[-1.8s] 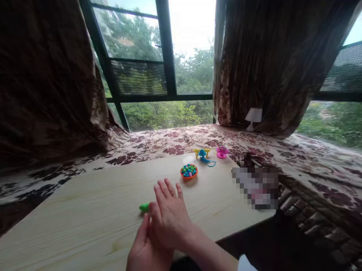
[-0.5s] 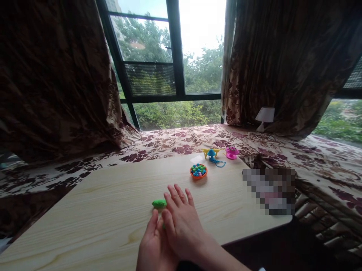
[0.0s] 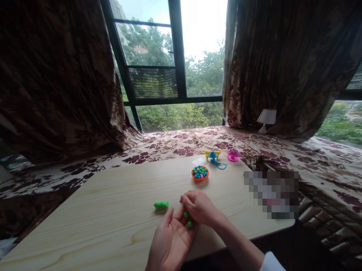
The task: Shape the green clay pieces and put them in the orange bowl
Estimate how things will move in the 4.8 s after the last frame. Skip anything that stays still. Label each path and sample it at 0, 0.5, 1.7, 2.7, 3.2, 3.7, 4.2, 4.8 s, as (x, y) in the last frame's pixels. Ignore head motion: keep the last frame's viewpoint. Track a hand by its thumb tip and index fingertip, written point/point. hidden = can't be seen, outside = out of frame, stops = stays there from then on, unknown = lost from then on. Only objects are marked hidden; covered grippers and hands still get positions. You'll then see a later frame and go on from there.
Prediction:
green clay lump: (161, 205) (161, 205) (161, 205) (159, 207) (163, 217) (163, 226) (149, 208) (148, 217)
small green clay ball: (186, 215) (197, 205) (206, 168) hidden hidden hidden hidden hidden
small green clay ball: (190, 224) (198, 213) (201, 165) hidden hidden hidden hidden hidden
small green clay piece: hidden hidden hidden hidden hidden (178, 222) (194, 202) (180, 216)
left hand: (180, 205)/(189, 200) (200, 212)/(199, 193) (200, 156)/(198, 154) (156, 208)/(159, 199) (171, 216)/(176, 210) (170, 221)/(169, 224) (154, 206)/(156, 198) (178, 214)/(184, 209)
right hand: (182, 195)/(179, 204) (203, 207)/(194, 206) (208, 170)/(204, 168) (189, 203)/(182, 202) (174, 221)/(163, 214) (174, 223)/(174, 225) (193, 206)/(190, 198) (182, 221)/(175, 215)

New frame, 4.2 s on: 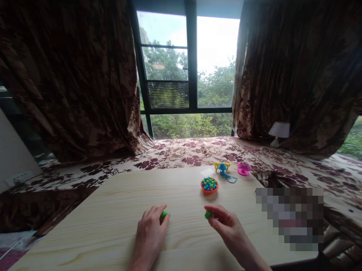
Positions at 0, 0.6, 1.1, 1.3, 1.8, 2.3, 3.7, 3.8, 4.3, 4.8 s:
green clay lump: (164, 215) (166, 224) stops
small green clay piece: (209, 215) (195, 226) (197, 225) (212, 207) (203, 218) (200, 221) (205, 213) stops
small green clay piece: hidden hidden hidden hidden hidden hidden (186, 254) (186, 253) (190, 241) (190, 238)
left hand: (168, 214)/(169, 205) (194, 224)/(199, 220) (194, 227)/(195, 226) (188, 225)/(190, 224) (193, 223)/(195, 219) (195, 223)/(202, 226) (187, 241)/(190, 233) (188, 252)/(190, 248) (189, 237)/(190, 238) (189, 237)/(187, 237)
right hand: (208, 218)/(205, 209) (197, 233)/(191, 225) (197, 225)/(194, 228) (208, 211)/(207, 210) (203, 218)/(200, 217) (199, 226)/(195, 224) (216, 223)/(205, 212) (213, 227)/(203, 219) (193, 247)/(187, 243) (193, 239)/(191, 239)

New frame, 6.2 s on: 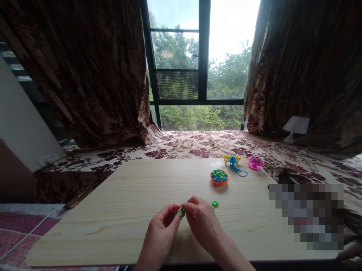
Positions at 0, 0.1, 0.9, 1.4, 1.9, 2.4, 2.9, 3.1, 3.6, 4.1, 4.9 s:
green clay lump: (182, 212) (184, 215) (182, 221) (187, 218) (193, 214) (201, 215) (207, 225) (205, 222) (196, 216) (203, 221) (196, 221)
small green clay piece: hidden hidden (218, 199) (224, 191) (226, 196) (228, 198) (232, 201) stops
small green clay piece: hidden hidden hidden hidden hidden hidden hidden (208, 215) (217, 193) stops
left hand: (182, 214)/(183, 209) (184, 216)/(184, 212) (187, 216)/(184, 211) (186, 219)/(184, 209) (197, 219)/(192, 211) (204, 217)/(200, 211) (204, 221)/(204, 222) (202, 220)/(204, 224) (194, 215)/(198, 210) (200, 218)/(200, 216) (197, 221)/(197, 214)
right hand: (187, 211)/(183, 217) (189, 217)/(184, 221) (216, 204)/(213, 200) (227, 189)/(220, 192) (230, 200)/(219, 189) (220, 209)/(211, 201) (206, 229)/(202, 234) (212, 214)/(206, 217) (219, 194)/(215, 193) (206, 229)/(201, 228) (220, 217)/(217, 209)

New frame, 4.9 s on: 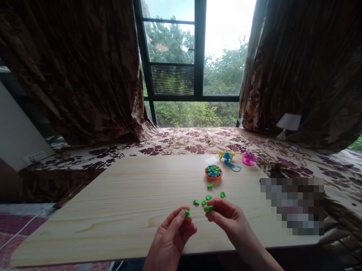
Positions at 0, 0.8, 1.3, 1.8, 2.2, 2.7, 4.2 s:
green clay lump: (187, 215) (201, 220) (198, 219) (203, 211) (199, 213) (204, 217) (183, 231)
left hand: (188, 214)/(188, 208) (199, 215)/(202, 220) (199, 213)/(199, 217) (201, 209)/(206, 210) (198, 210)/(200, 208) (201, 215)/(202, 212) (183, 230)/(183, 221)
right hand: (210, 210)/(208, 203) (204, 223)/(200, 225) (214, 203)/(211, 201) (211, 216)/(205, 204) (204, 217)/(199, 215) (206, 221)/(198, 218) (211, 239)/(207, 222)

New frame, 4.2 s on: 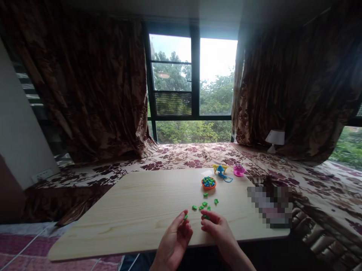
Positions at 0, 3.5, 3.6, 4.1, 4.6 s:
left hand: (186, 216)/(186, 212) (157, 223)/(165, 203) (161, 223)/(172, 203) (160, 223)/(174, 204) (173, 221)/(185, 212)
right hand: (203, 218)/(202, 212) (140, 261)/(144, 224) (154, 232)/(154, 211) (164, 227)/(161, 210) (173, 207)/(170, 213)

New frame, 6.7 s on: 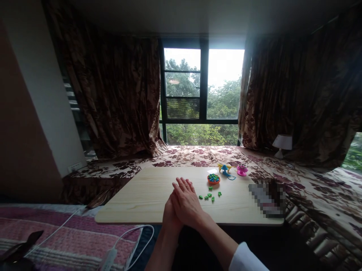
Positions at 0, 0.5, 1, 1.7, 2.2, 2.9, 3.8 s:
left hand: (179, 190)/(184, 179) (176, 188)/(180, 178) (175, 191)/(178, 180) (177, 187)/(182, 177) (182, 190)/(186, 181) (209, 178)/(214, 179) (209, 169)/(209, 166)
right hand: (174, 196)/(173, 183) (174, 195)/(173, 183) (173, 194)/(174, 182) (172, 203)/(173, 187) (178, 197)/(177, 185) (213, 181)/(212, 185) (219, 170)/(217, 169)

